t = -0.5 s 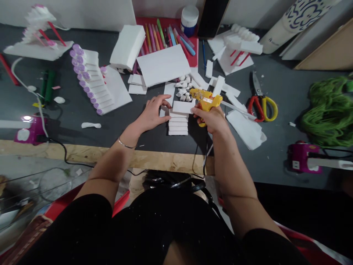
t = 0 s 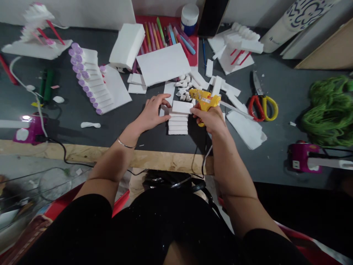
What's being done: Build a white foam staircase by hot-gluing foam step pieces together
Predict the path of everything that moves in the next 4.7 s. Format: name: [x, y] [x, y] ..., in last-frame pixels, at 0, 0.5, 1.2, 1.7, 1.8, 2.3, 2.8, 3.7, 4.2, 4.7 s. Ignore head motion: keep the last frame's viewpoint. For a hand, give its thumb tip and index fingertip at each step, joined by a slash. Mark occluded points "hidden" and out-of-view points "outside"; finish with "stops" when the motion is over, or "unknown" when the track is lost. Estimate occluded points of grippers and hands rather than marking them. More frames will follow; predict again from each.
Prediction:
yellow hot glue gun: [205, 100] [205, 99] [205, 100] [205, 99] [205, 99] [205, 99] [217, 108] [222, 114] [216, 117] [215, 117]
left hand: [171, 117]/[170, 98] [169, 117]/[170, 98] [171, 117]/[171, 99] [176, 113]/[175, 99] [176, 112]/[175, 99] [178, 110]/[176, 99] [175, 109]/[173, 101] stops
right hand: [190, 111]/[193, 111] [190, 110]/[194, 110] [190, 110]/[194, 110] [189, 109]/[193, 110] [189, 110]/[192, 110] [188, 107]/[193, 108] [198, 111]/[200, 109] [208, 118]/[209, 125] [199, 124]/[203, 125] [195, 123]/[202, 124]

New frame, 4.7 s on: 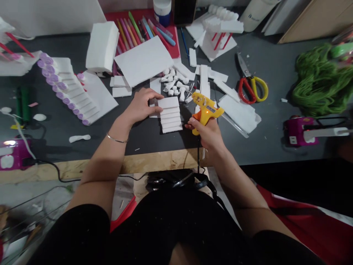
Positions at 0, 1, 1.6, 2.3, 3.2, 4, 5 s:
small white foam staircase: [171, 120] [170, 119] [171, 118] [169, 109] [171, 109] [170, 113] [170, 113]
white foam step piece: [168, 102] [167, 101] [166, 99] [155, 81] [162, 88] [164, 95] [164, 96]
left hand: [164, 109]/[162, 100] [164, 107]/[160, 99] [163, 108]/[159, 98] [152, 92]/[145, 80] [157, 89]/[147, 94] [157, 97]/[148, 99] [156, 97]/[147, 100]
right hand: [187, 117]/[195, 118] [173, 123]/[180, 119] [172, 123]/[179, 113] [171, 111]/[178, 105] [174, 109]/[180, 107] [173, 112]/[178, 109] [174, 113]/[178, 110]

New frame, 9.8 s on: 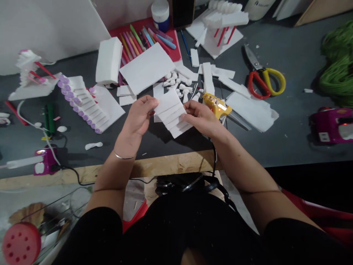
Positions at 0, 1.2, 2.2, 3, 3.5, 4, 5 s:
small white foam staircase: [174, 118] [176, 113] [174, 114] [176, 117] [173, 134] stops
white foam step piece: [167, 100] [169, 96] [169, 96] [175, 103] [167, 124] stops
white foam step piece: [127, 100] [127, 100] [127, 100] [127, 100] [127, 100] [128, 102] [153, 105]
left hand: [160, 103]/[152, 105] [155, 88]/[156, 101] [167, 103]/[161, 106] [172, 105]/[164, 110] [126, 106]/[127, 102] [129, 107]/[125, 100] [151, 112]/[149, 107]
right hand: [178, 117]/[182, 114] [180, 113]/[184, 110] [178, 111]/[182, 110] [180, 106]/[188, 112] [173, 126]/[180, 130] [183, 125]/[184, 122] [213, 117]/[219, 120]

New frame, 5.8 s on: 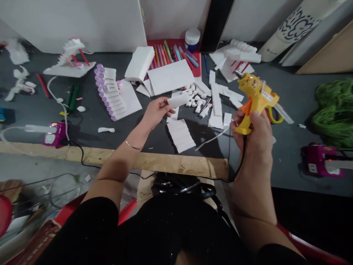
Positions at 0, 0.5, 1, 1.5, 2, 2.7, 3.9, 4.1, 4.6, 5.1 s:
yellow hot glue gun: [256, 96] [231, 96] [243, 100] [241, 101] [211, 119] [206, 121] [213, 117] [207, 121] [207, 121] [202, 123]
left hand: [171, 108]/[172, 104] [171, 106]/[166, 108] [169, 104]/[164, 107] [166, 101]/[162, 104] [174, 106]/[165, 108] [177, 109]/[170, 107] [176, 107]/[168, 107] [178, 108]/[169, 109] [180, 111]/[171, 110] [180, 111]/[171, 112]
right hand: [245, 112]/[245, 107] [222, 104]/[216, 104] [229, 108]/[219, 112] [228, 107]/[220, 113] [199, 125]/[202, 125] [194, 127]/[200, 129] [199, 123]/[200, 124] [195, 125]/[201, 129] [194, 125]/[203, 130] [191, 127]/[200, 131]

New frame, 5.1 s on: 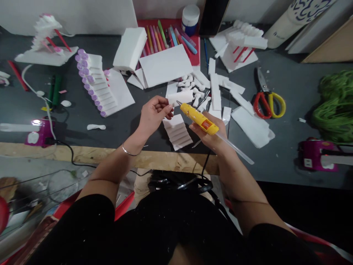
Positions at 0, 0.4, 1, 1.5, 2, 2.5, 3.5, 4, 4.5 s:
small white foam staircase: [178, 132] [178, 132] [178, 132] [176, 120] [180, 117] [181, 117] [181, 117] [179, 116] [177, 113]
white foam step piece: [173, 121] [173, 121] [174, 121] [173, 106] [179, 105] [180, 105] [180, 105] [179, 103] [176, 101]
white foam step piece: [180, 97] [174, 94] [160, 96] stops
left hand: [176, 106]/[166, 108] [171, 102]/[161, 103] [166, 125]/[160, 124] [171, 114]/[161, 108] [176, 111]/[167, 105] [176, 111]/[168, 105] [175, 111]/[168, 105] [174, 110]/[167, 104] [171, 108]/[164, 102]

